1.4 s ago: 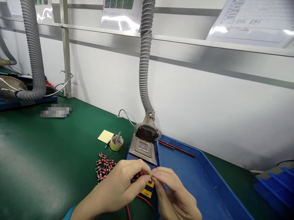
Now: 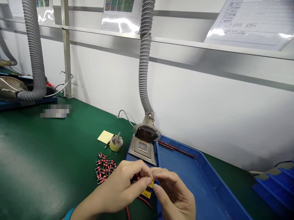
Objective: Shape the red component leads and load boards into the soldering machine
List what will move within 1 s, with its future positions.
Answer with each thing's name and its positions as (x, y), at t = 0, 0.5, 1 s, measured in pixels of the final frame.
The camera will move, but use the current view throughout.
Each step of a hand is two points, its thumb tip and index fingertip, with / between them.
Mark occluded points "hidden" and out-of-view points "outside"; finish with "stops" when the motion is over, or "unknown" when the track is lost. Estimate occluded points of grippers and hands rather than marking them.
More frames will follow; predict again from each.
bunch of red and black components: (137, 176) (134, 168) (138, 164)
left hand: (149, 177)/(151, 185) (147, 172)/(151, 170) (146, 167)/(147, 163)
right hand: (154, 180)/(154, 179) (167, 173)/(165, 183) (142, 168)/(142, 162)

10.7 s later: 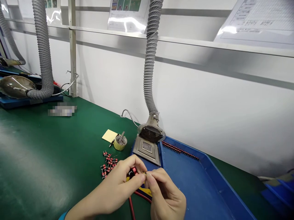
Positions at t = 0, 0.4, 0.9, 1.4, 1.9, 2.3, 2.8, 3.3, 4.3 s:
bunch of red and black components: (132, 172) (132, 172) (128, 169) (129, 170) (138, 177) hidden hidden hidden (133, 182)
left hand: (146, 173)/(147, 176) (144, 173)/(143, 183) (144, 167)/(142, 177) (144, 168)/(143, 178) (145, 176)/(147, 186) (145, 179)/(148, 190) (145, 180)/(148, 192) (145, 179)/(149, 191) (145, 178)/(147, 188)
right hand: (147, 174)/(144, 177) (145, 173)/(145, 178) (146, 176)/(147, 173) (147, 182)/(143, 176) (157, 176)/(152, 181) (159, 174)/(154, 196) (159, 175)/(152, 198) (158, 179)/(153, 199) (152, 181)/(150, 179)

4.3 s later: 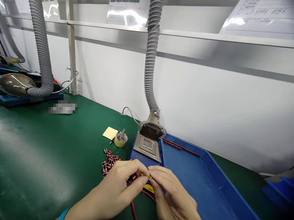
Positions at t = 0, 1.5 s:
bunch of red and black components: (133, 178) (137, 162)
left hand: (145, 174)/(147, 185) (145, 169)/(147, 149)
right hand: (152, 177)/(150, 175) (147, 167)/(144, 161)

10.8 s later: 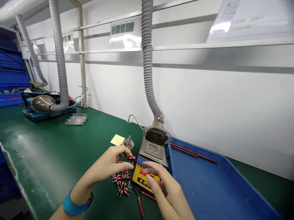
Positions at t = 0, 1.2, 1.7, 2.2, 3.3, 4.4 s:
bunch of red and black components: (132, 159) (138, 158) (143, 164) (147, 168) (147, 177) (140, 168)
left hand: (132, 165)/(131, 161) (146, 161)/(145, 147) (152, 167)/(147, 150) (156, 172)/(155, 156) (154, 189)/(158, 158) (150, 171)/(154, 165)
right hand: (150, 175)/(142, 168) (155, 176)/(156, 179) unknown

